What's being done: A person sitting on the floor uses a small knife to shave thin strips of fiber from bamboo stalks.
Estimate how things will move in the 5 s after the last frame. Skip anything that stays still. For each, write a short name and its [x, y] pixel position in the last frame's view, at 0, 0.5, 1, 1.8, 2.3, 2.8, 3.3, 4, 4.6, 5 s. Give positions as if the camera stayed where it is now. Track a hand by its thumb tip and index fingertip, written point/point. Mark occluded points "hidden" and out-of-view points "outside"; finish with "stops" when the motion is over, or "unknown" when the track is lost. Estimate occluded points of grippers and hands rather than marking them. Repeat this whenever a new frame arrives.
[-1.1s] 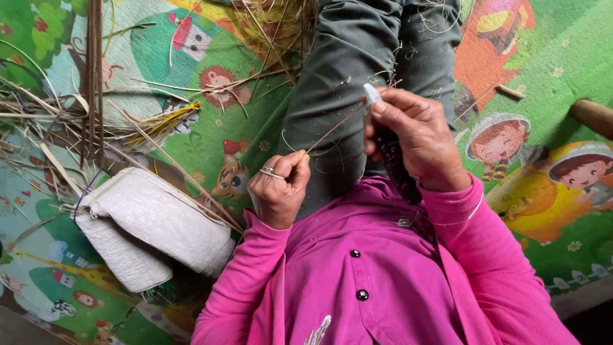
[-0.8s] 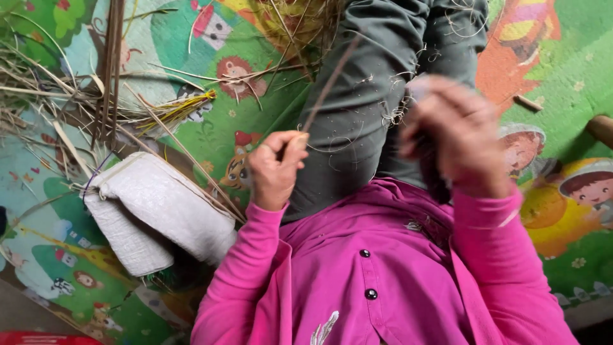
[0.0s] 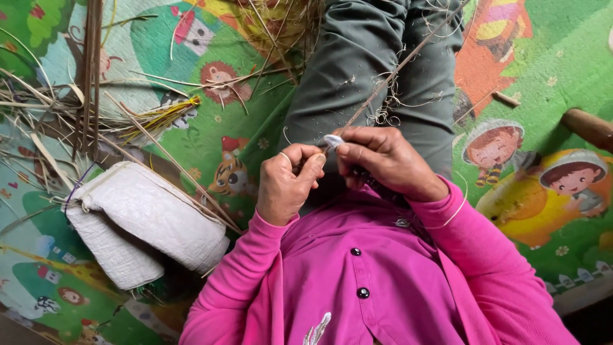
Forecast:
small dark-handled knife: [369, 175] [385, 153] [358, 174] [473, 109] [410, 113] [405, 112] [404, 111] stops
thin shaved bamboo strip: [388, 81] [390, 81] [383, 80] [373, 111] [8, 207] [53, 198] hidden hidden hidden hidden
long tan bamboo strip: [172, 160] [172, 160] [172, 160] [172, 160] [172, 160] [172, 160] [176, 164] [62, 329] [88, 201] [83, 181]
left hand: [321, 159]/[323, 155] [316, 168]/[319, 164] [318, 161]/[321, 157] [281, 181]/[283, 179] [71, 237]/[67, 234] [129, 229]/[126, 224] [166, 174]/[156, 163] outside/[1, 337] [152, 216]/[139, 212] [147, 214]/[136, 212]
right hand: [343, 149]/[333, 152] [370, 120]/[360, 117] [341, 152]/[327, 145] [482, 34]/[472, 36] [411, 56]/[404, 52] [400, 57]/[394, 47] [397, 61]/[392, 53] [398, 61]/[393, 51] [394, 61]/[391, 51] [392, 60]/[389, 52]

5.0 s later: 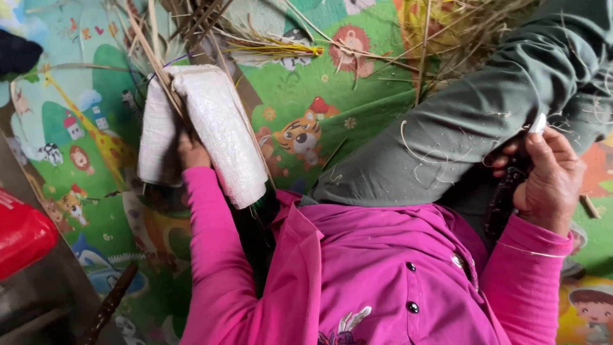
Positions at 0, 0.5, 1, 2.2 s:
long tan bamboo strip: [158, 72] [153, 58] stops
long tan bamboo strip: [241, 105] [241, 105] [235, 77] [307, 77]
left hand: [194, 136]/[183, 128] [263, 113]/[237, 98] [244, 84]/[221, 73] [293, 162]/[291, 165]

